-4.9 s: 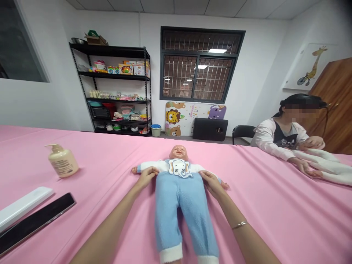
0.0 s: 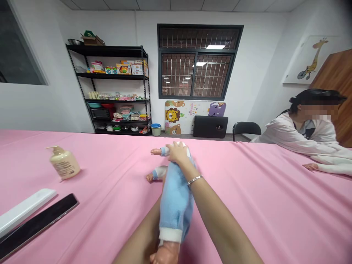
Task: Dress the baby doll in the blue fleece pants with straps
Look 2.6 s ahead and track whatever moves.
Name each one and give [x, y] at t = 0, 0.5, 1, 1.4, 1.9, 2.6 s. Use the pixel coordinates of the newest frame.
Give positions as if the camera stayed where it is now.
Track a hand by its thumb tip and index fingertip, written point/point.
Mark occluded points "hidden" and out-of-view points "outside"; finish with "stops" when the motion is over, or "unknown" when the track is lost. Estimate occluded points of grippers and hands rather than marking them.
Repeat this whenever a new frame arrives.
baby doll in white top: [177, 170] [188, 176] [180, 175] [181, 175] [182, 173] [180, 172]
blue fleece pants with straps: [177, 197] [191, 201] [182, 199] [182, 199] [185, 198] [183, 193]
right hand: [169, 157]/[166, 146] [192, 162]/[199, 155] [212, 163]/[218, 166] [212, 168]/[218, 165] [202, 173]/[205, 180] [161, 241]/[167, 245]

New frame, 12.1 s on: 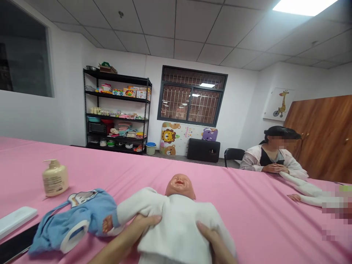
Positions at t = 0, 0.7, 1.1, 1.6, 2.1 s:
baby doll in white top: [177, 231] [173, 205] [174, 200] [173, 201] [175, 203]
left hand: [162, 216]/[164, 209] [161, 194]/[161, 192] [160, 188]/[158, 192] [155, 198]/[157, 195] [164, 207]/[163, 200]
right hand: [196, 222]/[190, 222] [185, 198]/[188, 204] [188, 194]/[190, 196] [191, 201]/[190, 201] [188, 206]/[189, 202]

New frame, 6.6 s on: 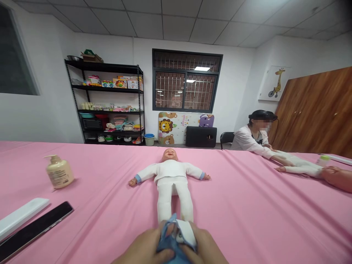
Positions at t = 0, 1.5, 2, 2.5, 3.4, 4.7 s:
baby doll in white top: [172, 177] [172, 177] [172, 177] [172, 177] [169, 167] [168, 161]
blue fleece pants with straps: hidden [165, 204] [167, 198] [166, 199] [167, 197] [166, 195]

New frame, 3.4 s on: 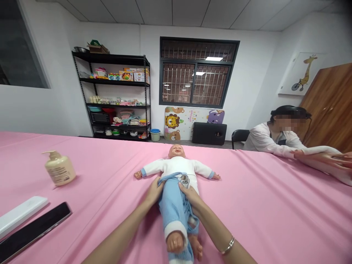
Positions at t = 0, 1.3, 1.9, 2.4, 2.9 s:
blue fleece pants with straps: [175, 205] [175, 208] [176, 228] [172, 221] [177, 232]
left hand: [166, 179]/[165, 181] [171, 191]/[174, 171] [181, 205]/[178, 208] [184, 190]/[186, 192] [183, 220]/[189, 216]
right hand: [178, 181]/[174, 181] [189, 184]/[184, 169] [187, 195]/[193, 179] [186, 181]/[181, 185] unknown

